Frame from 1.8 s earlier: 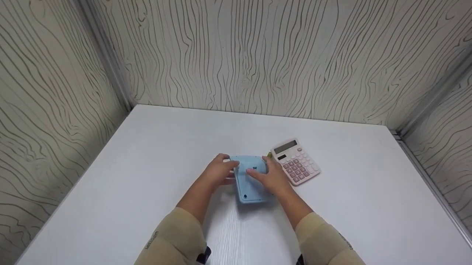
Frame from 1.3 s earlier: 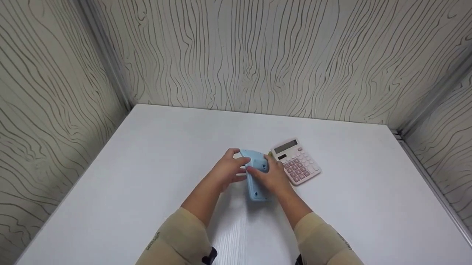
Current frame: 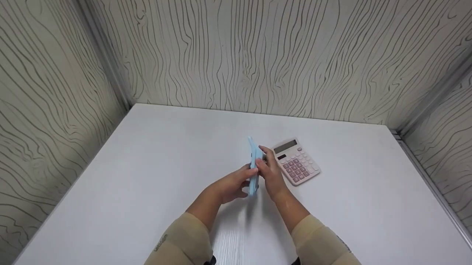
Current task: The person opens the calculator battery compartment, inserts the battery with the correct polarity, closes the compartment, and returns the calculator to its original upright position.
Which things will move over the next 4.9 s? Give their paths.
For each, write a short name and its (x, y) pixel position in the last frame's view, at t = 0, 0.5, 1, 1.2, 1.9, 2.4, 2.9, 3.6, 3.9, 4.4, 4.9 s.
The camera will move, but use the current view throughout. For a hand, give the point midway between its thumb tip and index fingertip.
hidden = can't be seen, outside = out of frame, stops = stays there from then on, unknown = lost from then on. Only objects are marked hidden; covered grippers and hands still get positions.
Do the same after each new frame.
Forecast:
blue calculator: (254, 166) (254, 165) (250, 165) (246, 163) (250, 165) (257, 164) (257, 163) (250, 158) (241, 157) (237, 162) (235, 163)
left hand: (264, 170) (262, 168) (253, 170) (248, 169) (241, 166) (242, 169) (243, 171) (237, 169) (230, 168) (226, 173) (223, 175)
right hand: (263, 159) (264, 158) (263, 162) (263, 164) (274, 161) (283, 160) (283, 159) (275, 163) (265, 173) (260, 180) (254, 180)

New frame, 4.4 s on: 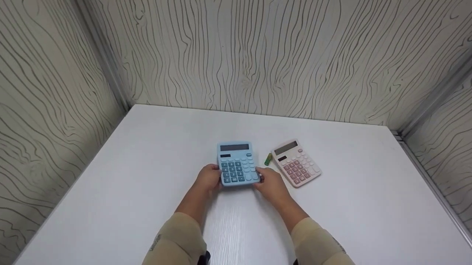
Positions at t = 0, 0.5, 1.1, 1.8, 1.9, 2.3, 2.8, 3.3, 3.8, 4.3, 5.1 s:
left hand: (226, 175) (224, 177) (221, 177) (219, 174) (218, 171) (224, 164) (256, 169) (272, 176) (275, 181) (282, 182) (282, 180)
right hand: (260, 181) (254, 181) (253, 182) (254, 180) (256, 178) (275, 170) (309, 164) (318, 169) (313, 175) (312, 180) (313, 182)

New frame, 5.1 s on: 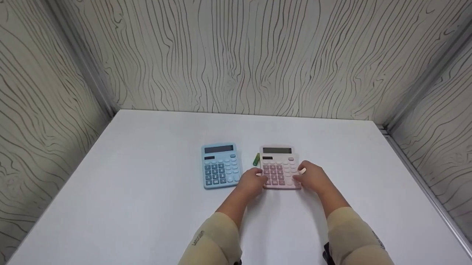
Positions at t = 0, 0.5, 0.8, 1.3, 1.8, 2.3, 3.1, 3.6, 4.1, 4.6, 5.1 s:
pink calculator: (280, 167) (280, 170) (279, 170) (273, 161) (265, 155) (254, 165) (247, 169) (248, 165) (252, 161) (248, 157) (244, 158)
left hand: (271, 180) (267, 183) (267, 184) (260, 176) (252, 165) (239, 159) (237, 158) (243, 158) (247, 154) stops
right hand: (301, 180) (304, 181) (303, 182) (297, 170) (290, 164) (279, 168) (267, 167) (255, 177) (259, 168) (256, 163) (251, 163)

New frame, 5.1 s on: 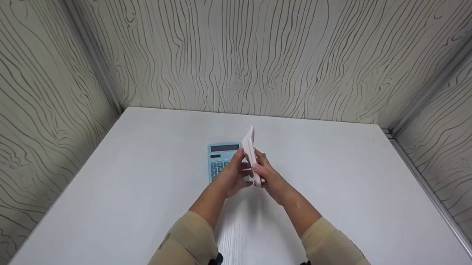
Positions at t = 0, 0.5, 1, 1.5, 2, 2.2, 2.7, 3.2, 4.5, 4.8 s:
pink calculator: (251, 156) (253, 157) (256, 164) (262, 167) (265, 178) (268, 183) (270, 193) (270, 196) stops
pink battery cover: hidden hidden (252, 153) (261, 154) (265, 165) (267, 169) (271, 178) (270, 181) stops
left hand: (254, 155) (251, 156) (251, 162) (251, 166) (254, 178) (255, 183) (259, 191) (259, 195) stops
right hand: (257, 162) (260, 161) (269, 162) (279, 167) (283, 178) (285, 183) (287, 194) (287, 197) (279, 189) (276, 190)

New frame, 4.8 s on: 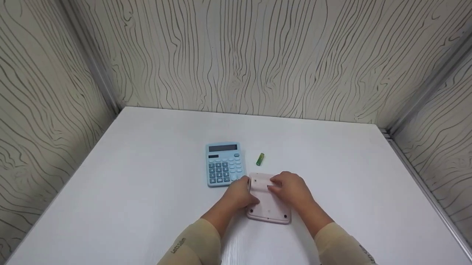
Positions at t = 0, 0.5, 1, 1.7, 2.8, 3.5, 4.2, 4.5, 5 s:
pink battery cover: (268, 182) (267, 182) (266, 181) (268, 178) (285, 174) (298, 178) (294, 182) (294, 181) hidden
right hand: (275, 190) (274, 191) (274, 192) (276, 192) (294, 183) (308, 188) (303, 190) (301, 188) (287, 174)

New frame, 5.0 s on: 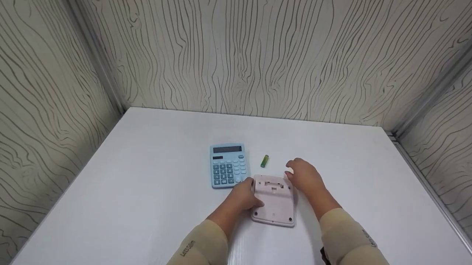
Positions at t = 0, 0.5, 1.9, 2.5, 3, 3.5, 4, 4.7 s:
right hand: (292, 176) (278, 167) (269, 166) (272, 169) (273, 164) (272, 164) (276, 165) (272, 170)

